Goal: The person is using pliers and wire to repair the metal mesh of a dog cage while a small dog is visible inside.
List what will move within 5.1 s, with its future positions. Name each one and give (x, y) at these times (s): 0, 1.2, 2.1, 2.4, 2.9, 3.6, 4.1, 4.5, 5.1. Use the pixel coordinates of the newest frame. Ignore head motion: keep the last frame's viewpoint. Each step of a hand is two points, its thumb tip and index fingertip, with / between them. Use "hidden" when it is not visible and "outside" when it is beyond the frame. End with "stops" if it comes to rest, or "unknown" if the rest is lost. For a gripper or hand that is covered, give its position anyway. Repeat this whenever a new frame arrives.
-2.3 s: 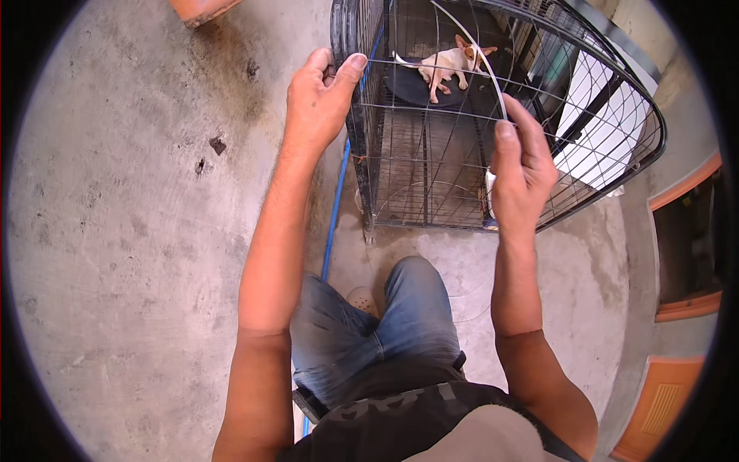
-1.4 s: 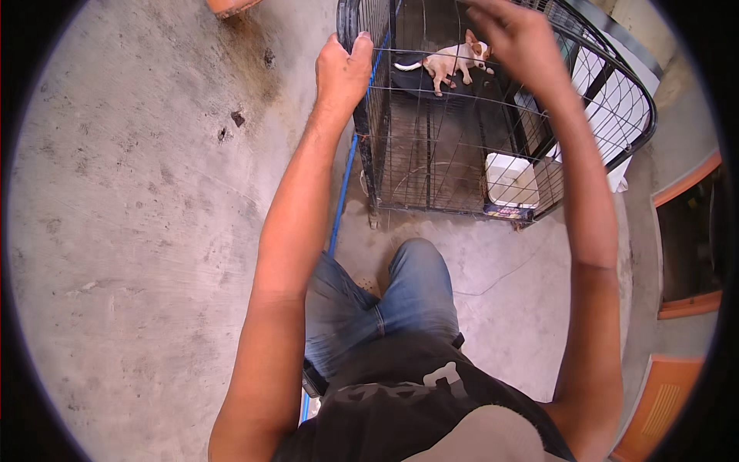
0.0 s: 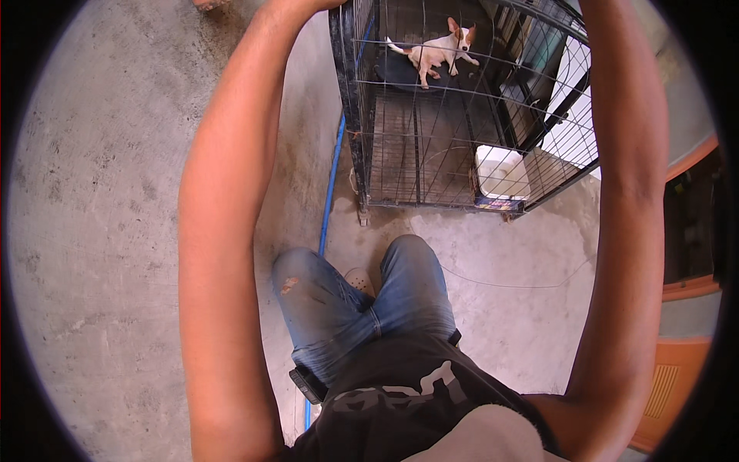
thin metal wire: (520, 285) (528, 303) (507, 298) (507, 300) (459, 264) (407, 109) (406, 102) (425, 100) (431, 98)
right hand: outside outside outside outside outside (366, 28)/(364, 2) (376, 11)/outside outside outside

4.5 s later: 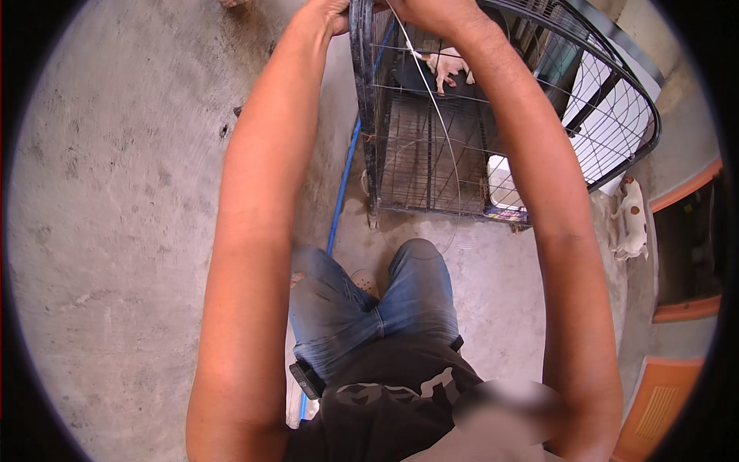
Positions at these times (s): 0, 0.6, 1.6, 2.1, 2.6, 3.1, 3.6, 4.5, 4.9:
thin metal wire: (436, 106) (442, 104) (376, 145) (384, 145) (304, 159) (284, 157) (284, 181) (363, 42) (381, 159)
orange and blue pliers: hidden hidden hidden hidden hidden (446, 278) (422, 261) (478, 294) (469, 285)
left hand: outside outside (392, 24)/(387, 21) (400, 28)/(393, 25) outside (360, 20)/(362, 9) (350, 28)/(344, 20) (364, 54)/(369, 44) (343, 79)/(338, 78)
right hand: outside outside outside outside outside (464, 264)/(463, 264) (422, 279)/(433, 266) (480, 305)/(482, 308) (467, 293)/(466, 292)

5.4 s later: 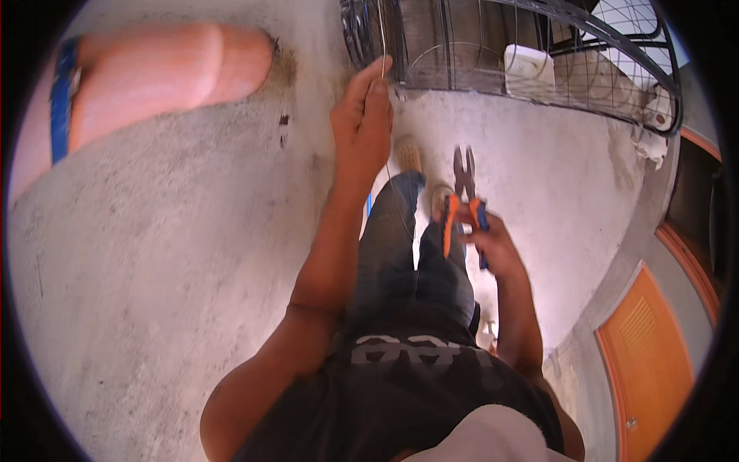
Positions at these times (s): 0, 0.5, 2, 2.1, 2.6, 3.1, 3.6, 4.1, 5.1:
thin metal wire: (389, 173) (402, 195) (429, 192) (429, 198) (434, 202) (421, 190) (377, 148) (362, 153) (367, 279)
orange and blue pliers: (464, 202) (407, 95) (425, 69) (430, 76) (428, 76) (418, 64) (404, 46) (482, 64) (453, 105)
left hand: (383, 86)/(389, 66) (396, 115)/(408, 112) (392, 95)/(379, 110) (351, 0)/(341, 8) outside (355, 6)/(353, 3) (348, 6)/(341, 8) (364, 14)/(375, 16) (352, 103)/(364, 179)
right hand: (465, 242)/(449, 208) (409, 103)/(370, 103) (392, 96)/(399, 91) (395, 102)/(402, 97) (398, 105)/(397, 96) (386, 100)/(385, 94) (358, 83)/(357, 66) (468, 54)/(450, 76) (456, 123)/(447, 137)

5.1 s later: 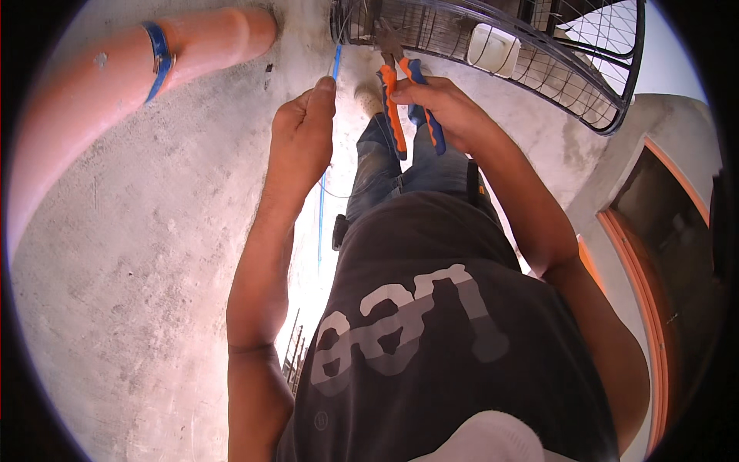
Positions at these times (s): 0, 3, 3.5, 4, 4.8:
thin metal wire: (324, 185) hidden hidden (360, 120) (350, 16)
orange and blue pliers: (401, 79) (366, 60) (376, 59) (394, 30) (380, 20)
right hand: (396, 95)/(391, 100) (372, 77)/(371, 71) (371, 74)/(369, 62) (403, 63)/(412, 44) (380, 55)/(399, 48)

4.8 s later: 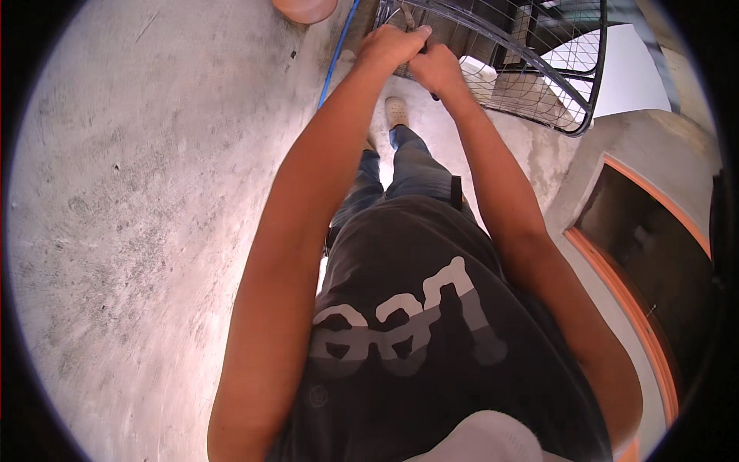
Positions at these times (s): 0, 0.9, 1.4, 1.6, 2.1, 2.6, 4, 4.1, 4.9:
thin metal wire: (387, 17) (343, 102) (400, 16) (381, 48) (335, 144) (406, 68) (398, 60) (399, 62) (386, 70)
orange and blue pliers: (411, 25) (397, 51) (397, 58) (390, 68) (381, 50) (385, 45) (386, 56) (387, 57) (379, 45)
left hand: (430, 35)/(398, 39) (400, 35)/(392, 48) (412, 28)/(400, 42) (422, 50)/(397, 57) (401, 33)/(398, 45) (386, 28)/(406, 35) (388, 40)/(410, 49) (389, 43)/(408, 50) (350, 47)/(367, 61)
right hand: (409, 52)/(419, 53) (410, 56)/(385, 48) (382, 61)/(376, 61) (378, 66)/(375, 71) (366, 50)/(362, 55) (361, 95)/(368, 101) (443, 75)/(436, 75) (427, 76)/(416, 79) (391, 47)/(378, 52)

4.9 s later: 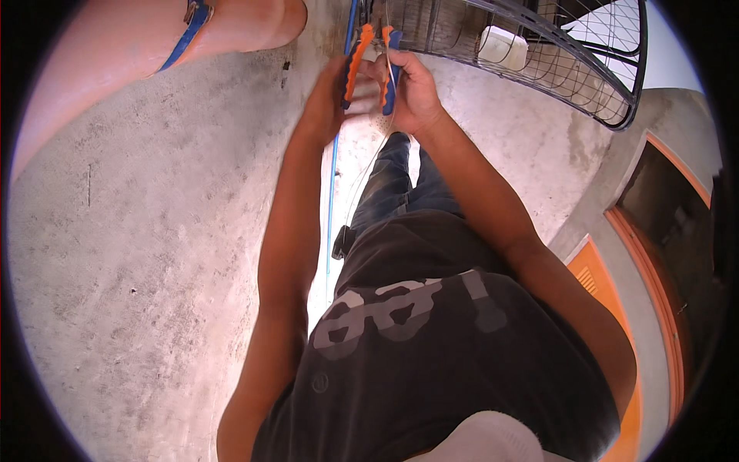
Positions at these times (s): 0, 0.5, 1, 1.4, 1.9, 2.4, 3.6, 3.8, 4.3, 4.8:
thin metal wire: (390, 75) (365, 117) (331, 124) (451, 183) (454, 222) (372, 180) (272, 242) (262, 234) (290, 290) (268, 285)
orange and blue pliers: (375, 49) (380, 48) (373, 51) (425, 48) (438, 12) (413, 72) (396, 55) (392, 55) (370, 51) (374, 52)
left hand: (341, 56)/(368, 64) (348, 166)/(352, 187) (316, 159)/(318, 186) (328, 159)/(330, 175) (351, 163)/(357, 173) (314, 167)/(317, 190) unknown
right hand: (390, 49)/(376, 57) (384, 63)/(376, 64) (371, 63)/(348, 53) (412, 61)/(416, 66) (447, 34)/(464, 31) (422, 92)/(389, 78) (405, 72)/(370, 62) (400, 75)/(360, 65) (378, 81)/(341, 62) (370, 75)/(344, 59)

